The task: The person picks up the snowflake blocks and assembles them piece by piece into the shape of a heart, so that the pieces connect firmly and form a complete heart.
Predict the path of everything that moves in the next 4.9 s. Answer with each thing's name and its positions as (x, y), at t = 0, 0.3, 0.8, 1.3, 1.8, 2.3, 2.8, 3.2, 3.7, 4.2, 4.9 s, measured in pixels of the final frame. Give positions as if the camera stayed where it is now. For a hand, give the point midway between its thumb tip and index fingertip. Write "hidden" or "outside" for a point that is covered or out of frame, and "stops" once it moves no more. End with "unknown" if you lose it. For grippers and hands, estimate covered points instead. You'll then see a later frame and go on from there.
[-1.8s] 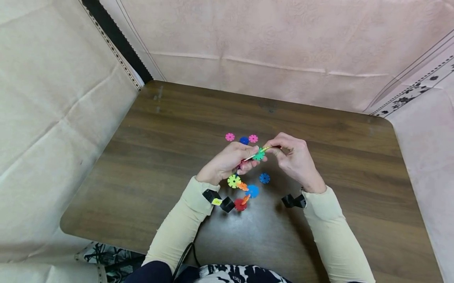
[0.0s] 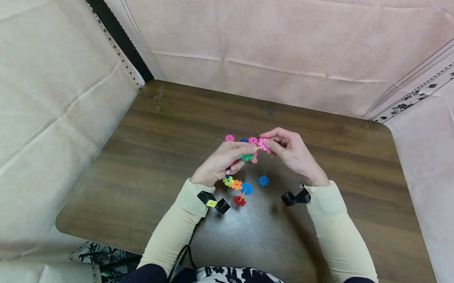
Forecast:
multicolored snowflake block chain: (231, 180) (232, 179) (232, 179) (232, 178) (234, 142) (243, 116) (241, 114) (242, 116) (245, 118) (242, 118) (232, 116)
pink snowflake block: (263, 144) (264, 142) (264, 142) (261, 144) (282, 136) (283, 139) (266, 153) (259, 158) (252, 164) (247, 167) (246, 163)
left hand: (255, 152) (255, 151) (254, 150) (256, 147) (237, 133) (228, 128) (221, 118) (220, 114) (229, 120) (225, 120) (216, 118)
right hand: (261, 141) (265, 136) (263, 139) (261, 140) (281, 132) (283, 138) (266, 153) (257, 156) (252, 161) (255, 160) (257, 179)

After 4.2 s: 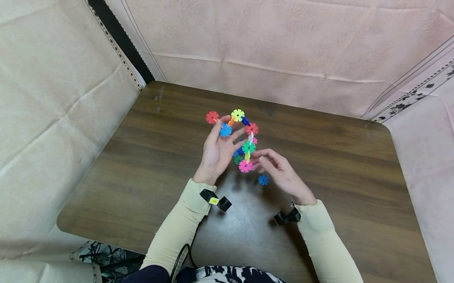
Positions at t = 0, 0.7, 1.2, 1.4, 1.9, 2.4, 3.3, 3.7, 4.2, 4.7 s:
multicolored snowflake block chain: (240, 118) (231, 116) (222, 113) (218, 112) (219, 113) (216, 113) (216, 114) (213, 115) (208, 121) (207, 122)
pink snowflake block: (245, 166) (245, 162) (247, 153) (246, 150) (250, 150) (249, 147) (251, 148) (250, 149) stops
light blue snowflake block: (263, 180) (262, 178) (252, 162) (252, 159) stops
left hand: (224, 120) (215, 118) (212, 119) (209, 118) (209, 118) (208, 119) (210, 119) (223, 122) (229, 123) (231, 126)
right hand: (254, 159) (257, 179) (253, 164) stops

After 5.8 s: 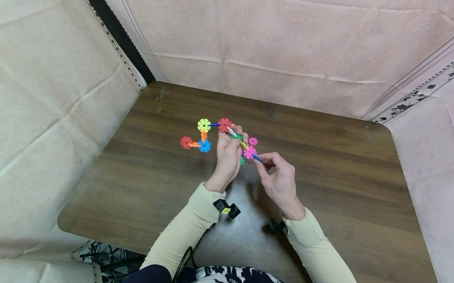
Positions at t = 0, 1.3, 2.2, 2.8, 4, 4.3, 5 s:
multicolored snowflake block chain: (209, 125) (233, 128) (221, 135) (219, 137) (215, 133) (218, 130) (226, 133)
pink snowflake block: (249, 153) (254, 158) (246, 165) (242, 169) (226, 173) (227, 174) (229, 181)
light blue snowflake block: (257, 158) (261, 164) (254, 171) (250, 174) (230, 181) (232, 181) (232, 190)
brown snowflake block: (249, 159) (249, 159) (249, 159) (249, 159) hidden hidden (264, 126)
left hand: (236, 131) (229, 124) (223, 120) (225, 122) (225, 128) (229, 128) (236, 133)
right hand: (253, 161) (251, 164) (244, 170) (240, 173) (244, 157) (249, 159) (264, 128)

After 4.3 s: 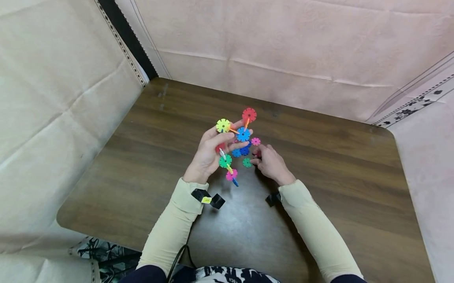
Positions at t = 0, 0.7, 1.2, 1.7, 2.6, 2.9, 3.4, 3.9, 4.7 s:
multicolored snowflake block chain: (223, 130) (231, 133) (233, 134) (235, 135) (239, 140) (241, 141) (241, 141) (229, 141) (227, 147)
pink snowflake block: (231, 175) (233, 182) (234, 184) (233, 184) (234, 189) (235, 189) (238, 190) stops
light blue snowflake block: (236, 182) (236, 191) (236, 192) (235, 193) (235, 198) (235, 198) (241, 199) (240, 196) (245, 196)
brown snowflake block: hidden (270, 127) (271, 127) (272, 126) (274, 132) (276, 134) (274, 132) (262, 122) (258, 126)
left hand: (234, 129) (241, 134) (243, 130) (246, 131) (251, 141) (254, 144) (253, 140) (240, 134) (238, 129)
right hand: (251, 159) (270, 129) (270, 128) (273, 128) (273, 132) (274, 134) (272, 134) (263, 140) (260, 157)

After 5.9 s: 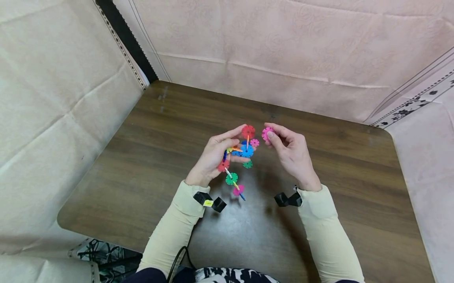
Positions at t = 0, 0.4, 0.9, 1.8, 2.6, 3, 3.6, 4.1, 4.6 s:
brown snowflake block: (258, 134) (258, 135) (254, 132) (249, 130) stops
pink snowflake block: (267, 134) (267, 136) (264, 133) (258, 130) (254, 131) stops
green snowflake block: (248, 164) (248, 164) (248, 164) (247, 163) (270, 130) (269, 132) (267, 135) stops
left hand: (241, 133) (243, 134) (239, 131) (233, 127) (233, 129) (234, 130) (234, 129) (235, 129) (238, 131)
right hand: (264, 130) (263, 133) (265, 128) (243, 166) (268, 132) (268, 132) (265, 137) stops

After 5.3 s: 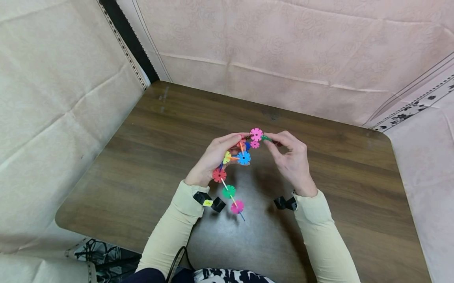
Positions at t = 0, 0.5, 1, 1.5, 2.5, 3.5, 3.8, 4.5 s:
multicolored snowflake block chain: (227, 159) (228, 162) (221, 156) (213, 156) (214, 157) (217, 160) stops
brown snowflake block: (248, 138) (249, 142) (239, 133) (230, 132) (230, 133) (234, 140) stops
pink snowflake block: (257, 134) (257, 139) (247, 129) (239, 129) (239, 129) (242, 135) stops
green snowflake block: (267, 138) (267, 141) (257, 133) (249, 132) (249, 132) (252, 138) stops
dark blue snowflake block: hidden hidden (246, 154) (244, 152) (260, 137) (260, 141) stops
left hand: (243, 136) (246, 141) (235, 133) (225, 132) (226, 132) (234, 133) stops
right hand: (262, 140) (264, 142) (258, 138) (242, 152) (260, 136) (259, 139) stops

